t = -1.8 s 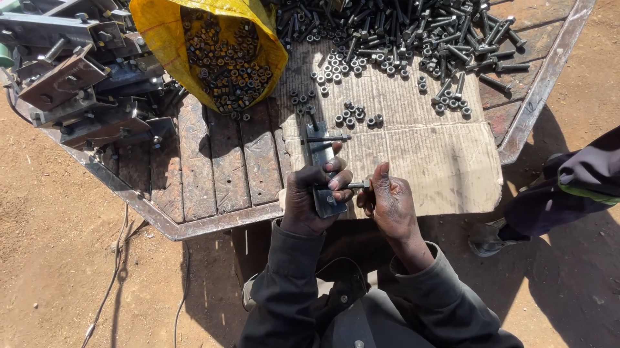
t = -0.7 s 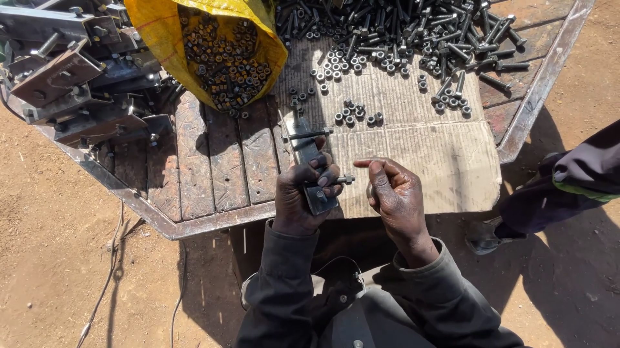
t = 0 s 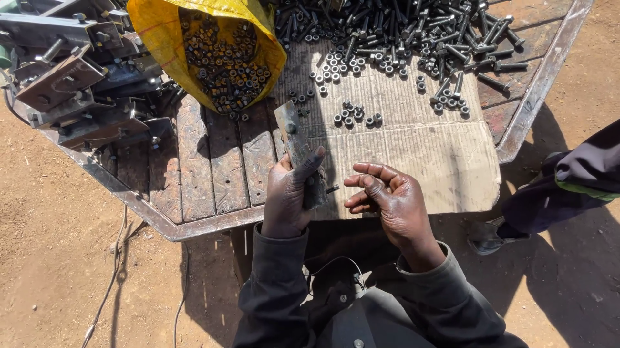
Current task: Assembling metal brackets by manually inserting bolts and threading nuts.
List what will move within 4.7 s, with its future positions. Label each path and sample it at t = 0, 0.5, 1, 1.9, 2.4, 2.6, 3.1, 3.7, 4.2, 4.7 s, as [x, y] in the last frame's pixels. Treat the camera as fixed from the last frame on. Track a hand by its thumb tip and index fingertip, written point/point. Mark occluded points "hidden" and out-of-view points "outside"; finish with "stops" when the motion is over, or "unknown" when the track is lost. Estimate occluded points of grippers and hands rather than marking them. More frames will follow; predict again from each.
steel angle bracket with bolts: [299, 155] [301, 155] [300, 157] [303, 158] [293, 157] [291, 158] [288, 159] [276, 160] [175, 172] [141, 165]
steel hex nut: hidden [345, 185] [340, 189] [346, 195] [335, 196] [332, 193] [326, 196] [312, 194] hidden hidden
left hand: [323, 150]/[313, 154] [309, 155]/[305, 157] [305, 148]/[308, 155] [310, 150]/[311, 154] [303, 143]/[307, 145] [298, 142]/[307, 143] [293, 142]/[303, 147] [280, 148]/[287, 149] [172, 162]/[166, 167] [178, 142]/[141, 148]
right hand: [363, 177]/[356, 169] [343, 188]/[343, 181] [336, 196]/[342, 193] [358, 181]/[348, 175] [342, 184]/[334, 185] [342, 181]/[334, 187] [341, 186]/[333, 199] [327, 183]/[321, 197] [333, 168]/[335, 185] [336, 171]/[336, 187]

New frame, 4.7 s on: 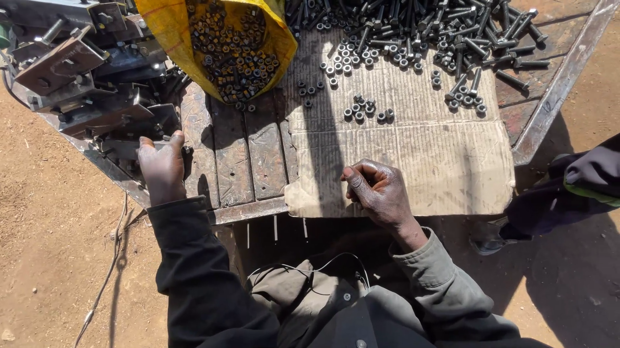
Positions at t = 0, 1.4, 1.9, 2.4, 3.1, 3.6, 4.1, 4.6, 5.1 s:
steel angle bracket with bolts: [145, 153] [147, 139] stops
steel angle bracket with bolts: hidden outside outside [328, 37] [314, 52] [317, 43] [314, 43] [312, 52] [309, 52]
handful of steel nuts: [365, 109] [357, 106] [357, 108] [405, 23] [360, 23] hidden hidden hidden hidden
left hand: [184, 131]/[146, 136] outside outside outside outside outside/[315, 11] outside outside outside/[310, 3]
right hand: [346, 167]/[346, 184] [342, 92]/[351, 91] [348, 111]/[352, 103] outside/[400, 4] outside outside outside outside/[331, 3] outside/[321, 4]

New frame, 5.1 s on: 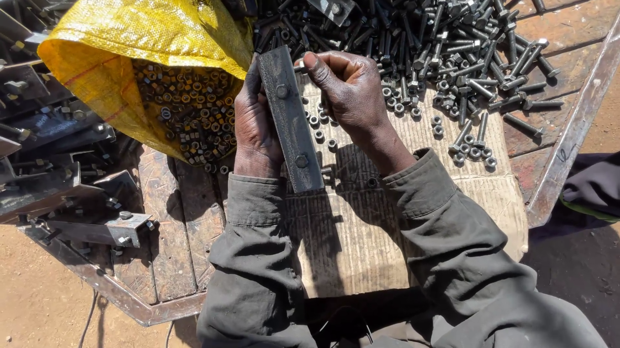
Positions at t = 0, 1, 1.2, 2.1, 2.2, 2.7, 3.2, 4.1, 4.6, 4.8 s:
steel angle bracket with bolts: [291, 119] [293, 121] [294, 121] [293, 122] [294, 122] [289, 122] [284, 117] [284, 120] [279, 116] [277, 117]
handful of steel nuts: hidden hidden hidden hidden hidden hidden [348, 95] [343, 106] [341, 112] [338, 111]
steel hex nut: hidden hidden hidden hidden hidden hidden hidden [323, 86] [312, 80] [308, 82]
left hand: [257, 56]/[287, 60] [265, 57]/[304, 60] [264, 58]/[285, 69] [261, 60]/[287, 62] [262, 59]/[293, 61] [258, 60]/[286, 69] [280, 65]/[291, 74] [280, 71]/[291, 67] [270, 69]/[278, 70] [268, 70]/[272, 72]
right hand: [310, 50]/[302, 69] [316, 48]/[299, 72] [318, 44]/[310, 71] [315, 48]/[309, 71] [312, 53]/[306, 84] [319, 47]/[316, 87] [339, 41]/[319, 65] [324, 45]/[327, 99] [320, 53]/[318, 92] [318, 56]/[312, 92]

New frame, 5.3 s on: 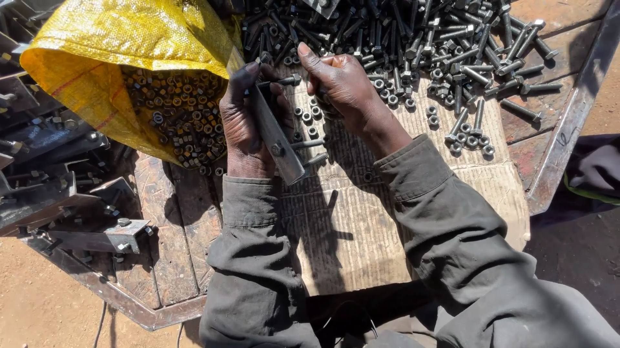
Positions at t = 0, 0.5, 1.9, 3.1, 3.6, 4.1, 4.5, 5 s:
steel angle bracket with bolts: [266, 116] [266, 114] [255, 83] [254, 90] [254, 89] [256, 88] [245, 92] [251, 87]
steel hex nut: [296, 79] [291, 79] [270, 51] [259, 44] [259, 44] [261, 43] [248, 46] [254, 42]
left hand: [255, 65]/[262, 69] [255, 64]/[261, 65] [284, 79]/[286, 83] [263, 86]/[260, 67] [263, 85]/[261, 67] [264, 88]/[261, 67] [252, 84]/[250, 64] [256, 86]/[252, 66]
right hand: [303, 46]/[302, 83] [298, 51]/[309, 97] [321, 43]/[308, 64] [305, 46]/[310, 102] [301, 72]/[305, 84] [316, 41]/[309, 83] [305, 47]/[305, 88] [302, 52]/[299, 85]

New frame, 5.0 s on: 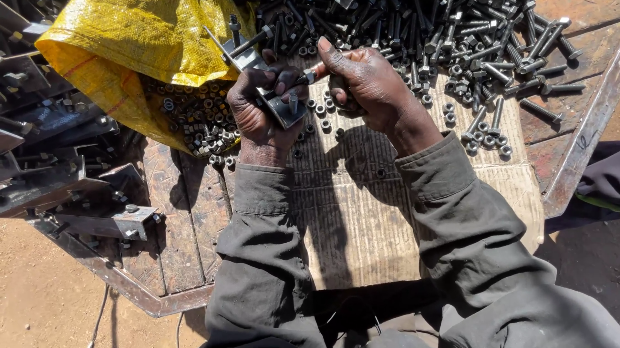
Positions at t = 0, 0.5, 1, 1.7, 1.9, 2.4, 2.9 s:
steel angle bracket with bolts: [263, 77] [260, 67] [242, 66] [232, 69] stops
steel hex nut: hidden hidden hidden [304, 81] [296, 88] stops
left hand: [268, 77]/[264, 55] [281, 47]/[273, 63] [264, 51]/[261, 68] [254, 55]/[245, 66] [252, 58]/[241, 66] [249, 58]/[240, 65] [251, 59]/[244, 69]
right hand: [318, 42]/[312, 77] [350, 44]/[344, 41] [313, 64]/[304, 71] [302, 85]/[318, 80] [292, 90]/[301, 80] [286, 90]/[293, 86] [284, 78]/[319, 96]

